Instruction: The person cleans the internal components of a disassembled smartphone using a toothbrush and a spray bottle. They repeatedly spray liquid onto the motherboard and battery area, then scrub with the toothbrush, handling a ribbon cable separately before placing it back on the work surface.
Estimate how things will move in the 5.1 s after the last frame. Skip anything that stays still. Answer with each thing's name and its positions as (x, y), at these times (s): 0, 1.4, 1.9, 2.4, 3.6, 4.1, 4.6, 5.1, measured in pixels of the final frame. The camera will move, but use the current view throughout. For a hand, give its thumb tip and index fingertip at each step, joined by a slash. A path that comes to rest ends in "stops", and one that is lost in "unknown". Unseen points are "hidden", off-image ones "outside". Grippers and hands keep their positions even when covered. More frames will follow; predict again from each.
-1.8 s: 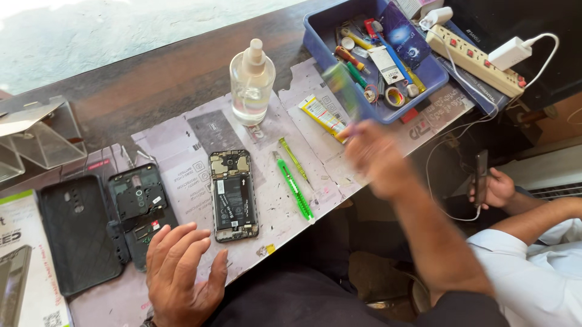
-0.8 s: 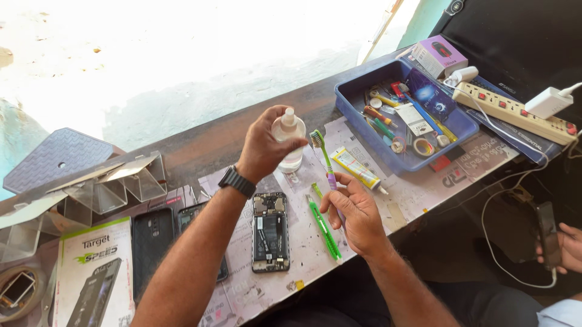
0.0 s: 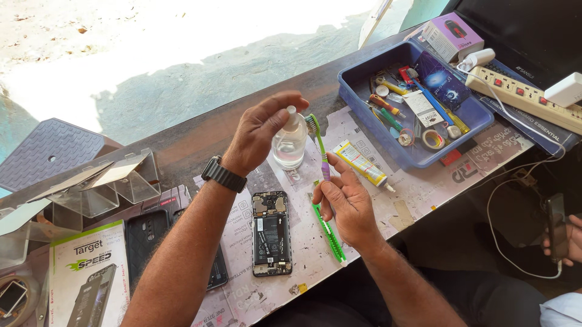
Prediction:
green and purple toothbrush: (325, 165) (312, 165) (334, 186) (326, 237) (311, 200) (311, 200) (311, 200) (337, 204)
left hand: (289, 109)/(300, 100) (286, 109)/(294, 109) (267, 191)/(248, 175) (236, 241)/(228, 228) (245, 237)/(237, 225) (260, 240)/(247, 226) (264, 230)/(257, 217) (258, 230)/(253, 221)
right hand: (326, 184)/(324, 155) (310, 181)/(315, 150) (345, 206)/(344, 174) (347, 244)/(340, 227) (311, 215)/(307, 203) (274, 213)/(274, 200) (331, 202)/(340, 186) (346, 201)/(353, 202)

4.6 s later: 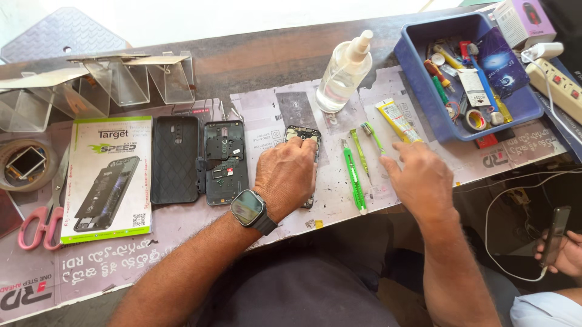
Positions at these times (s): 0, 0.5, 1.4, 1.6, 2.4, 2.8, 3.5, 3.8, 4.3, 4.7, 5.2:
green and purple toothbrush: (382, 152) (394, 159) (342, 127) (358, 124) (379, 152) (366, 148) (364, 153) (373, 150) (374, 152) (373, 149) (367, 151)
black ribbon cable: (319, 166) (319, 166) (319, 166) (328, 155) (318, 173) stops
left hand: (311, 165)/(308, 151) (305, 164)/(301, 154) (328, 171)/(307, 153) (341, 170)/(325, 143) (325, 149)/(336, 146) (323, 149)/(332, 145) stops
right hand: (382, 157)/(394, 144) (389, 162)/(395, 164) (324, 144)/(333, 133) (335, 141)/(345, 130) (373, 168)/(369, 140) (366, 164)/(359, 147) (364, 166)/(357, 151) (367, 164)/(361, 148) (368, 167)/(362, 152) (365, 164)/(361, 149) (362, 166)/(358, 151)

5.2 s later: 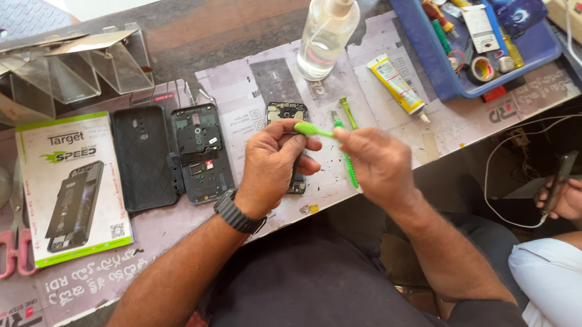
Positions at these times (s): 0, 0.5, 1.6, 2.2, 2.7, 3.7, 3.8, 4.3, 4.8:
green and purple toothbrush: (344, 137) (380, 110) (357, 115) (347, 148) (339, 151) (346, 146) (341, 152) (426, 106) (402, 82)
black ribbon cable: (297, 160) (300, 150) (289, 101) (269, 96) (271, 100) (273, 101) (276, 101) (321, 138) (325, 156)
left hand: (301, 135)/(309, 129) (303, 127)/(310, 117) (275, 84)/(284, 77) (282, 113)/(295, 110) (284, 114)/(298, 113) (287, 115)/(300, 115) (290, 115)/(301, 116) (329, 157)/(321, 153) (331, 76)/(316, 65)
right hand: (345, 148)/(338, 132) (379, 120)/(379, 101) (320, 130)/(329, 112) (349, 152)/(343, 134) (341, 146)/(335, 132) (343, 154)/(335, 138) (348, 150)/(339, 135) (419, 110)/(431, 90) (397, 97)/(401, 70)

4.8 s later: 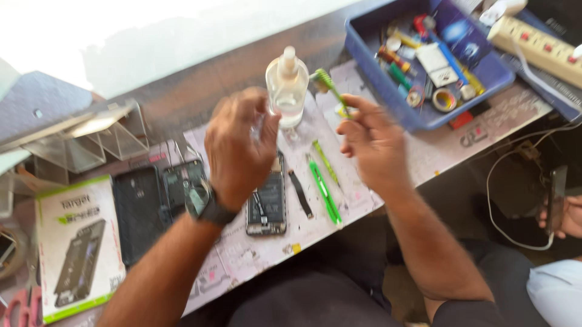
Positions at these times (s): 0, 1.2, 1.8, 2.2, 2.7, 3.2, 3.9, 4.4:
green and purple toothbrush: (347, 110) (323, 127) (308, 206) (307, 210) (310, 208) (307, 211) (298, 213) (305, 209)
left hand: (277, 115)/(263, 106) (255, 103)/(247, 90) (245, 227)/(248, 202) (257, 225)/(257, 207) stops
right hand: (345, 123)/(345, 100) (322, 133)/(320, 111) (319, 215)/(303, 201) (317, 217)/(298, 206) (317, 216)/(300, 204) (316, 217)/(301, 206) (306, 217)/(290, 208) (312, 215)/(296, 206)

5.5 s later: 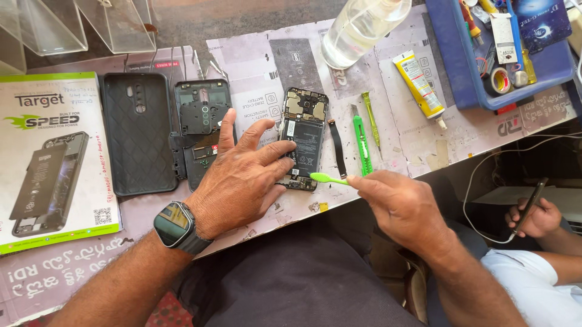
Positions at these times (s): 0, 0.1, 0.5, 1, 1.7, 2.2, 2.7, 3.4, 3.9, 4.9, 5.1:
green and purple toothbrush: (357, 184) (350, 189) (375, 147) (403, 105) (393, 65) (395, 70) (348, 125) (330, 124) (324, 125) (342, 122) (342, 127)
left hand: (281, 191)/(290, 166) (281, 191)/(290, 165) (272, 133)/(280, 114) (315, 88)/(316, 52) outside outside (292, 149)/(267, 123) (276, 144)/(267, 114) (278, 140)/(269, 129) (279, 139)/(270, 128) (293, 140)/(265, 119)
right hand: (359, 194)/(345, 181) (361, 192)/(347, 180) (379, 160)/(376, 138) (397, 114)/(401, 90) (385, 71)/(394, 42) (391, 83)/(400, 57) (349, 137)/(344, 114) (336, 135)/(322, 117) (330, 131)/(312, 118) (345, 135)/(335, 115) (347, 139)/(338, 117)

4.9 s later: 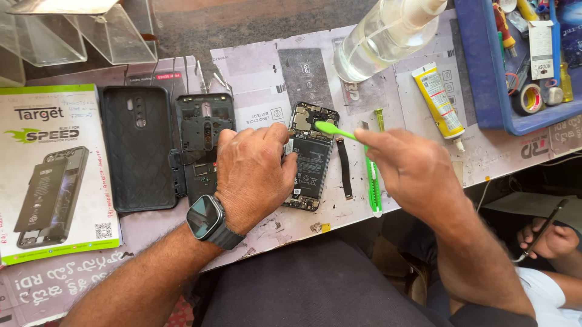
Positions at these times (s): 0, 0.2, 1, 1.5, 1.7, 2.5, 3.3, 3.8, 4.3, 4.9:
green and purple toothbrush: (364, 141) (364, 145) (369, 149) (366, 154) (367, 158) (358, 159) (358, 161) (363, 159) (356, 162) (370, 146)
left hand: (295, 154)/(286, 142) (310, 155)/(282, 133) (294, 153)/(289, 117) (293, 146)/(299, 139) (301, 148)/(301, 144) (308, 150)/(303, 149) (307, 151)/(304, 150) (307, 152)/(304, 152) (308, 153)/(305, 152) (299, 152)/(297, 149)
right hand: (367, 155)/(357, 133) (368, 158)/(360, 135) (368, 162)/(363, 134) (363, 166)/(361, 140) (366, 168)/(362, 145) (363, 170)/(355, 148) (361, 171)/(354, 151) (363, 171)/(355, 151) (362, 172)/(356, 152) (373, 156)/(364, 138)

